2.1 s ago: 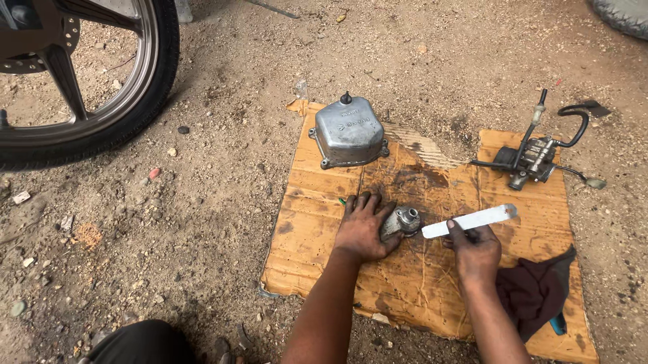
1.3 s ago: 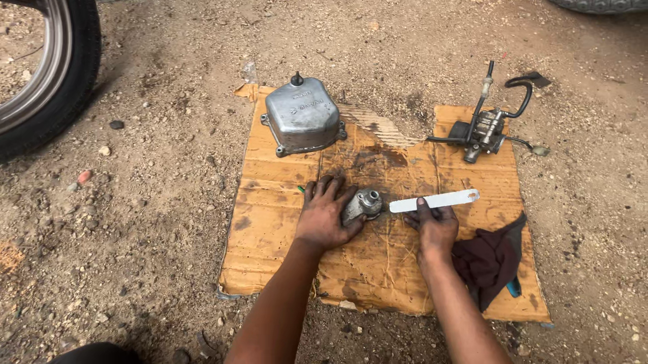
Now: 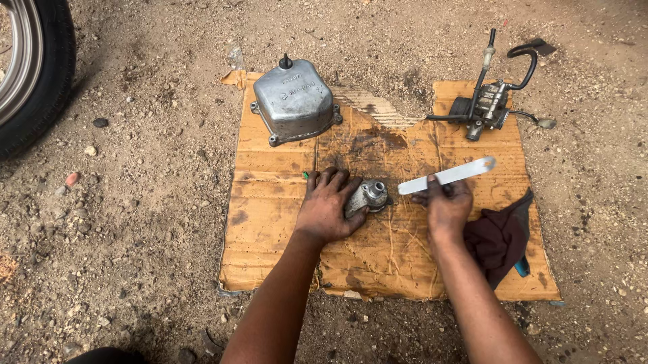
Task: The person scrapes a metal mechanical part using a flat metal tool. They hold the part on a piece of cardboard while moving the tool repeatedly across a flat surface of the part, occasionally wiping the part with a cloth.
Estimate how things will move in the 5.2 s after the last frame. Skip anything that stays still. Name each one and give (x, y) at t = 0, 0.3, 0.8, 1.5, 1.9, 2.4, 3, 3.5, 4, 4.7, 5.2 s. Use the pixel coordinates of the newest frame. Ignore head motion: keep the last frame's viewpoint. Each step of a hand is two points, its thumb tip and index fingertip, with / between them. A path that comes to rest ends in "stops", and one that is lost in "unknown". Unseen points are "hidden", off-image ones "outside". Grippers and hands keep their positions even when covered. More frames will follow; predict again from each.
flat metal hacksaw blade: (447, 176) (446, 176) (430, 177) (454, 173) (418, 180) (419, 182) (417, 180) (424, 180) (428, 179) (412, 182) (425, 182)
right hand: (425, 183)/(427, 183) (422, 183)/(422, 185) (414, 183)/(417, 187) (433, 174)/(436, 173) (412, 178)/(415, 175) (412, 182)/(414, 178) (409, 184)/(411, 183) (412, 183)/(414, 183) (410, 183)/(412, 182) (403, 186)/(405, 186) (409, 186)/(410, 194)

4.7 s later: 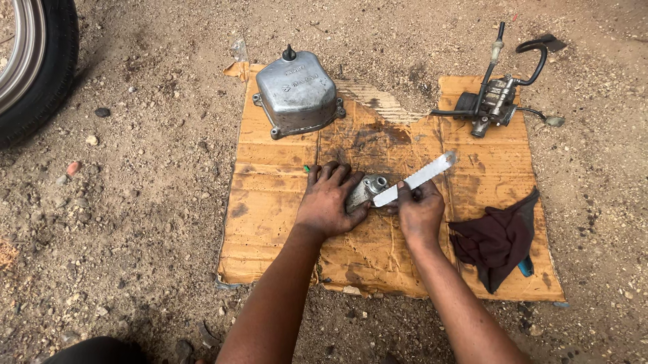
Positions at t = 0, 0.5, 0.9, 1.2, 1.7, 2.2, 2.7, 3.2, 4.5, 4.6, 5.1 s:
flat metal hacksaw blade: (414, 180) (428, 180) (417, 180) (415, 181) (422, 181) (430, 180) (416, 181) stops
right hand: (405, 184)/(408, 184) (412, 184)/(413, 192) (408, 185)/(408, 189) (406, 183)/(407, 185) (411, 187)/(411, 188) (412, 185)/(413, 192) (407, 183)/(409, 187) (409, 182)/(413, 197) (409, 182)/(409, 189) stops

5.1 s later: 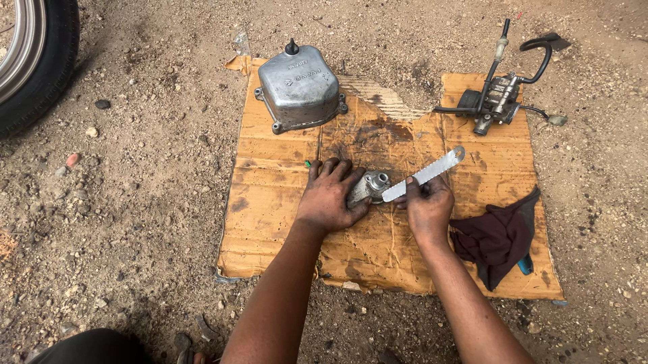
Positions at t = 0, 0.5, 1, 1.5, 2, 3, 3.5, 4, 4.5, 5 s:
flat metal hacksaw blade: (423, 175) (422, 176) (420, 176) (432, 178) (436, 177) (431, 177) (420, 179) (423, 183) (409, 187) (412, 189)
left hand: (368, 205)/(361, 167) (368, 203)/(361, 167) (368, 203)/(361, 166) (366, 204)/(360, 168) (368, 203)/(361, 166) (367, 204)/(361, 168) (367, 205)/(359, 167) (365, 200)/(347, 165) stops
right hand: (411, 178)/(410, 183) (410, 180)/(410, 181) (411, 178)/(411, 183) (416, 179)/(416, 181) (424, 177)/(423, 180) (412, 181)/(412, 180) (407, 182)/(407, 186) (407, 184)/(408, 189) (393, 188)/(397, 203) (399, 186)/(398, 206)

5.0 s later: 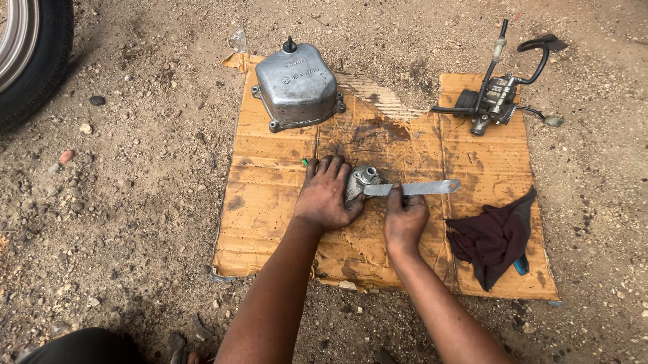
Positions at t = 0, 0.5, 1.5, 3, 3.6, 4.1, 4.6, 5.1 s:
flat metal hacksaw blade: (412, 188) (419, 186) (449, 166) (434, 175) (433, 173) (433, 174) (426, 172) (432, 179)
left hand: (363, 199)/(346, 163) (365, 198)/(348, 162) (367, 197)/(357, 163) stops
right hand: (399, 186)/(397, 206) (402, 186)/(403, 206) (430, 167)/(428, 171) (416, 178)/(424, 181) (420, 175)/(425, 177) (418, 177)/(423, 178) (415, 177)/(420, 177) (417, 181)/(423, 184)

